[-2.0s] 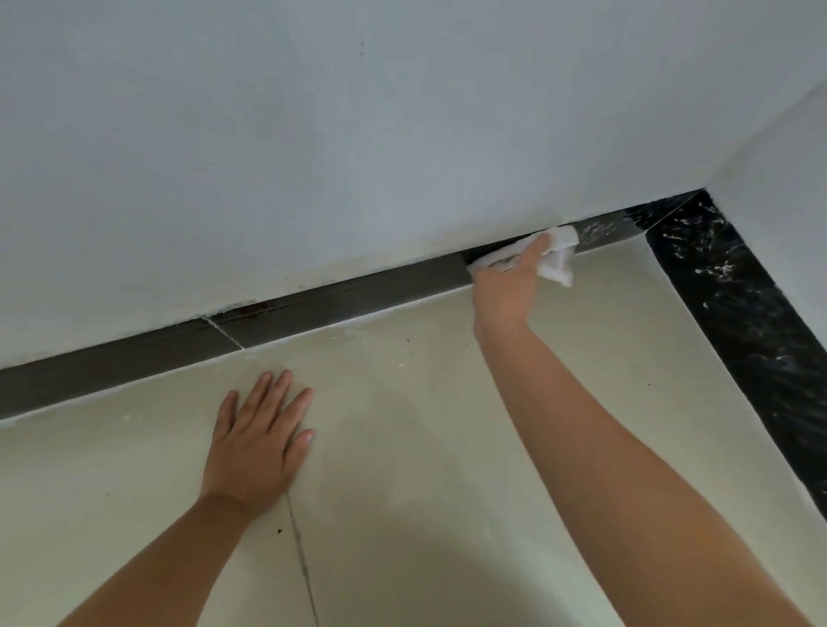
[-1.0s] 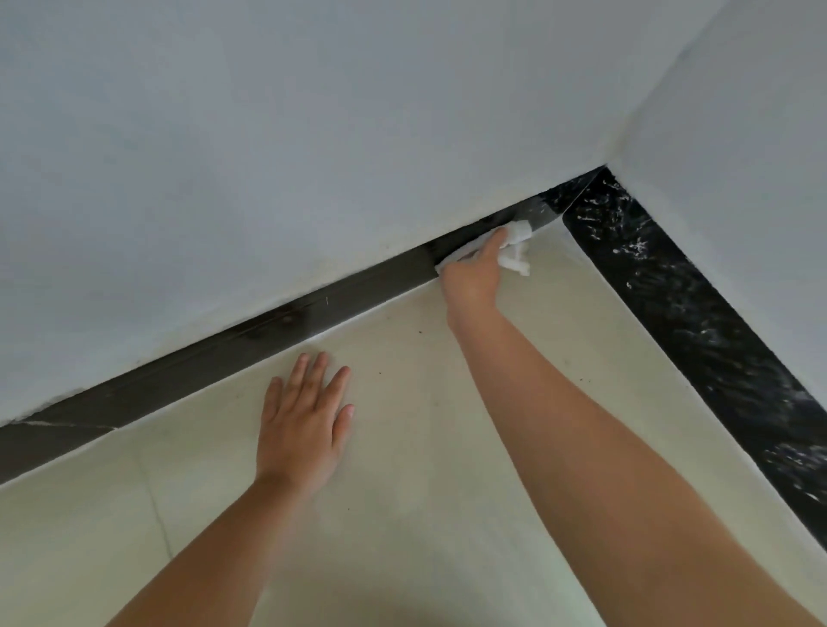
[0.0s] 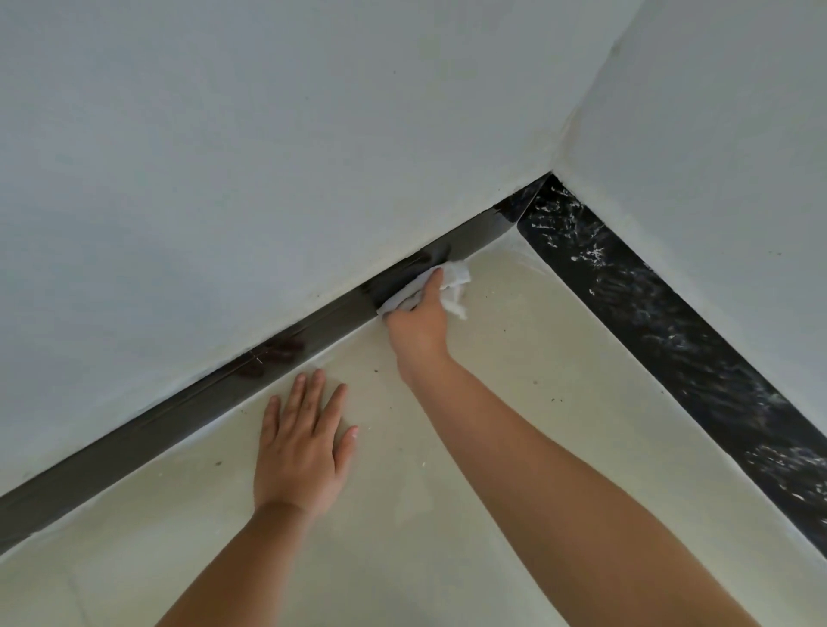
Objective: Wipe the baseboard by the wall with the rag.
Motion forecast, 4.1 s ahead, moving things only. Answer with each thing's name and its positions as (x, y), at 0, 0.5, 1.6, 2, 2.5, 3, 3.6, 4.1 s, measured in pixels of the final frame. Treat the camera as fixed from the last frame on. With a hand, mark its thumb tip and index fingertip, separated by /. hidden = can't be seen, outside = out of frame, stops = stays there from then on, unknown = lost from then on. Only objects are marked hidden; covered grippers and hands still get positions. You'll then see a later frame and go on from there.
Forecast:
white rag: (435, 286) (540, 207) (441, 354) (581, 380) (568, 327) (500, 261) (533, 242) (551, 237)
left hand: (357, 421)/(341, 379) (349, 428)/(334, 418) (352, 431)/(339, 376) (491, 385)/(469, 358) (569, 315)/(581, 286) (496, 257)/(487, 243) (541, 256)/(523, 200) (567, 225)/(544, 191)
right hand: (394, 309)/(431, 265) (487, 238)/(524, 203) (465, 365)/(437, 308) (632, 397)/(603, 345) (581, 365)/(611, 349) (581, 381)/(562, 375) (570, 409)/(571, 368) (577, 409)/(571, 367)

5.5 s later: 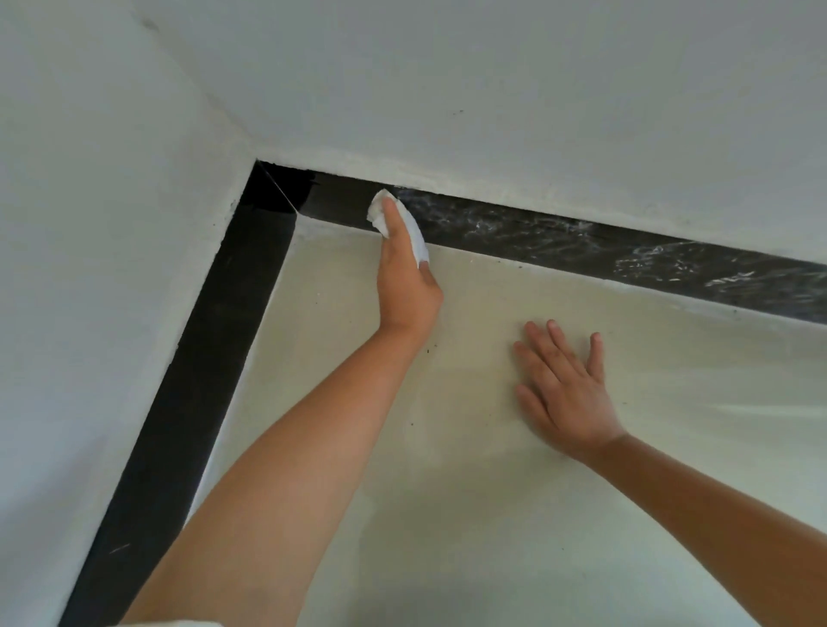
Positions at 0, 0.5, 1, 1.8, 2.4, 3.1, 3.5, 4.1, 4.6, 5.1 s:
white rag: (399, 225) (328, 221) (373, 227) (442, 220) (436, 243) (436, 228) (536, 238) (489, 232) (415, 238) (501, 248)
left hand: (420, 262)/(376, 202) (331, 219)/(298, 170) (400, 238)/(332, 200) (464, 263)/(422, 192) (445, 291)/(420, 216) (462, 273)/(420, 208) (538, 318)/(568, 222) (523, 298)/(504, 212) (444, 291)/(404, 221) (526, 289)/(487, 221)
right hand: (521, 383)/(526, 356) (527, 393)/(538, 363) (529, 394)/(537, 365) (528, 395)/(536, 368) (532, 392)/(537, 369) (586, 394)/(594, 377) (595, 409)/(598, 380) (591, 399)/(597, 381) (596, 404)/(598, 374) (596, 404)/(598, 374)

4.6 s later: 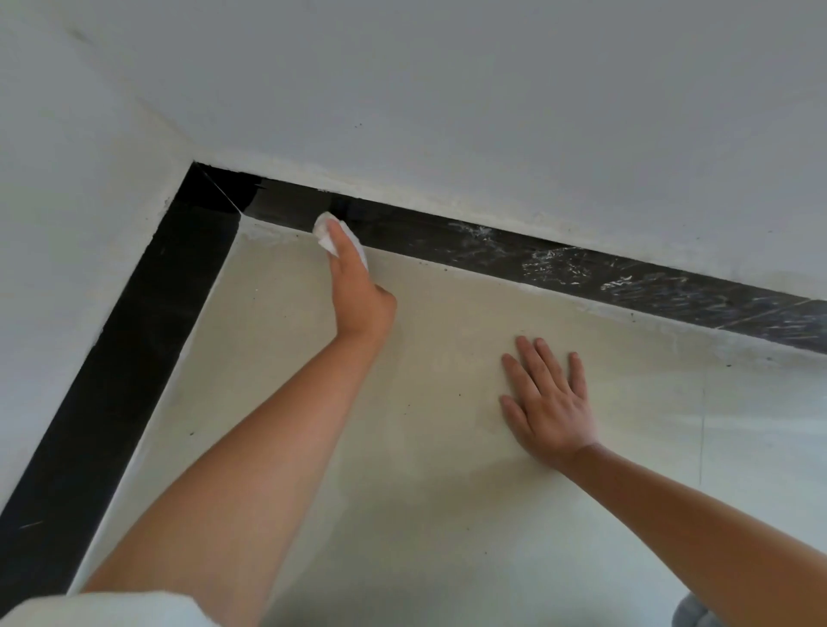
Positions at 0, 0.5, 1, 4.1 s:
white rag: (340, 239) (418, 251) (377, 261) (521, 275)
left hand: (368, 289)/(330, 223) (441, 289)/(406, 225) (390, 296)/(397, 282) (538, 335)/(513, 263)
right hand: (505, 396)/(514, 370) (505, 396)/(514, 370) (505, 382)/(520, 373) (615, 431)/(623, 387)

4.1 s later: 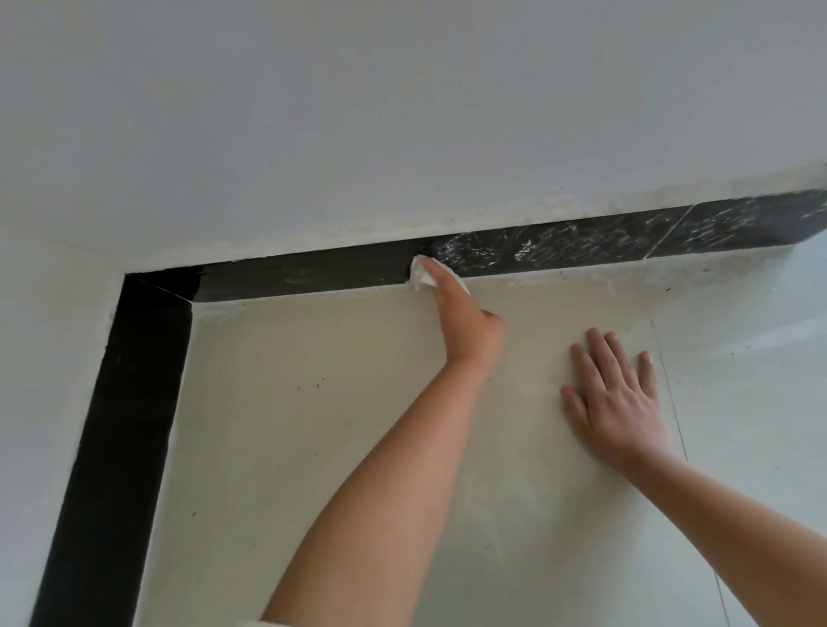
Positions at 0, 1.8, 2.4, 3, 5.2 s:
white rag: (435, 273) (409, 285) (454, 263) (491, 262) hidden
left hand: (469, 321)/(425, 264) (425, 322)/(383, 267) (482, 305)/(440, 243) (517, 320)/(489, 244) unknown
right hand: (567, 388)/(576, 343) (568, 388)/(576, 339) (582, 386)/(586, 367) (616, 411)/(621, 354) (610, 399)/(622, 365)

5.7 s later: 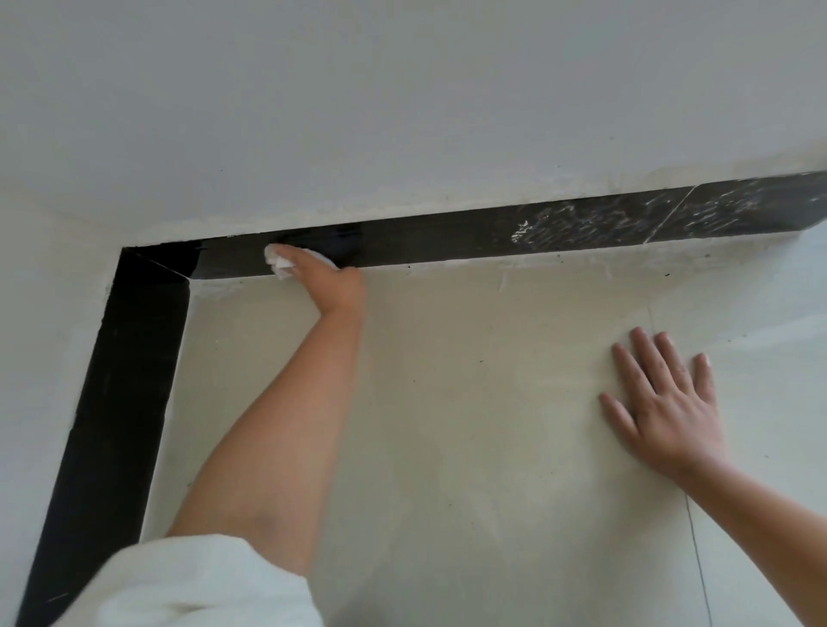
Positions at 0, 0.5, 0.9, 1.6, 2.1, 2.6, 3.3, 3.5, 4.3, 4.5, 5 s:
white rag: (297, 260) (440, 251) (476, 255) (525, 226) (597, 245) (573, 231) (742, 224) (769, 216) (691, 265) (557, 297) (598, 255)
left hand: (327, 261)/(297, 225) (462, 275)/(410, 225) (505, 300)/(479, 231) (561, 278)/(526, 213) (618, 269)/(567, 216) (605, 262)/(547, 207) (757, 277)/(733, 192) (789, 273)/(758, 190) (694, 323)/(668, 251) (580, 329)/(527, 282) (621, 280)/(556, 231)
right hand: (599, 388)/(617, 348) (611, 392)/(616, 342) (636, 398)/(634, 345) (675, 414)/(672, 385) (686, 422)/(671, 386) (780, 395)/(771, 334) (825, 411)/(773, 396) outside outside/(814, 346) (731, 374)/(732, 325) (741, 372)/(725, 351)

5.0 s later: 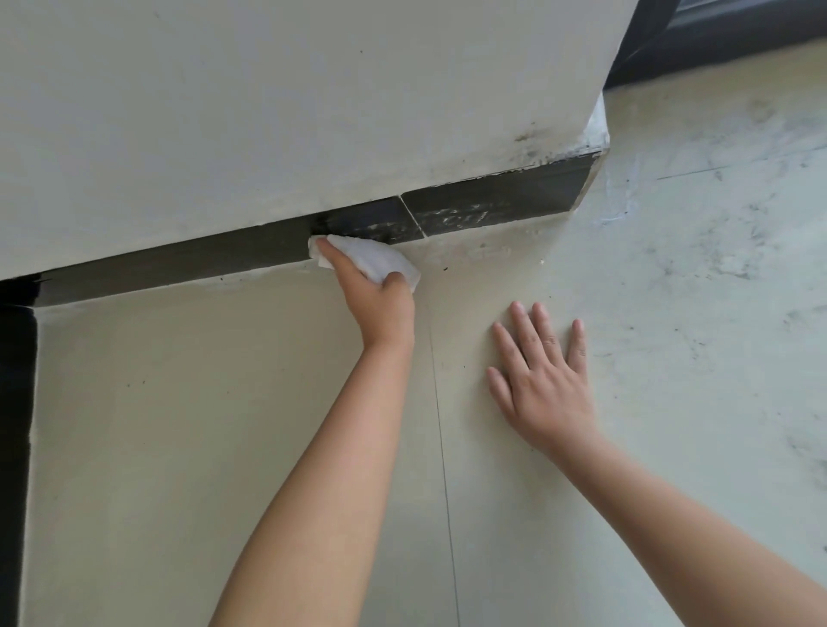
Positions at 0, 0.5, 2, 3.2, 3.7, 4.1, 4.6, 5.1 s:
white rag: (364, 260) (451, 242) (462, 243) (537, 207) (472, 230) (559, 222) (307, 275) (266, 258)
left hand: (388, 283)/(317, 240) (485, 283)/(441, 217) (487, 260)/(425, 212) (562, 236)/(480, 187) (493, 248)/(415, 213) (582, 239)/(500, 202) (336, 282)/(258, 253) (288, 258)/(216, 244)
right hand: (494, 367)/(507, 339) (593, 377)/(622, 347) (601, 395)/(625, 362) (598, 397)/(625, 362) (598, 398)/(624, 361) (595, 397)/(621, 353) (492, 394)/(514, 357) (436, 380)/(460, 345)

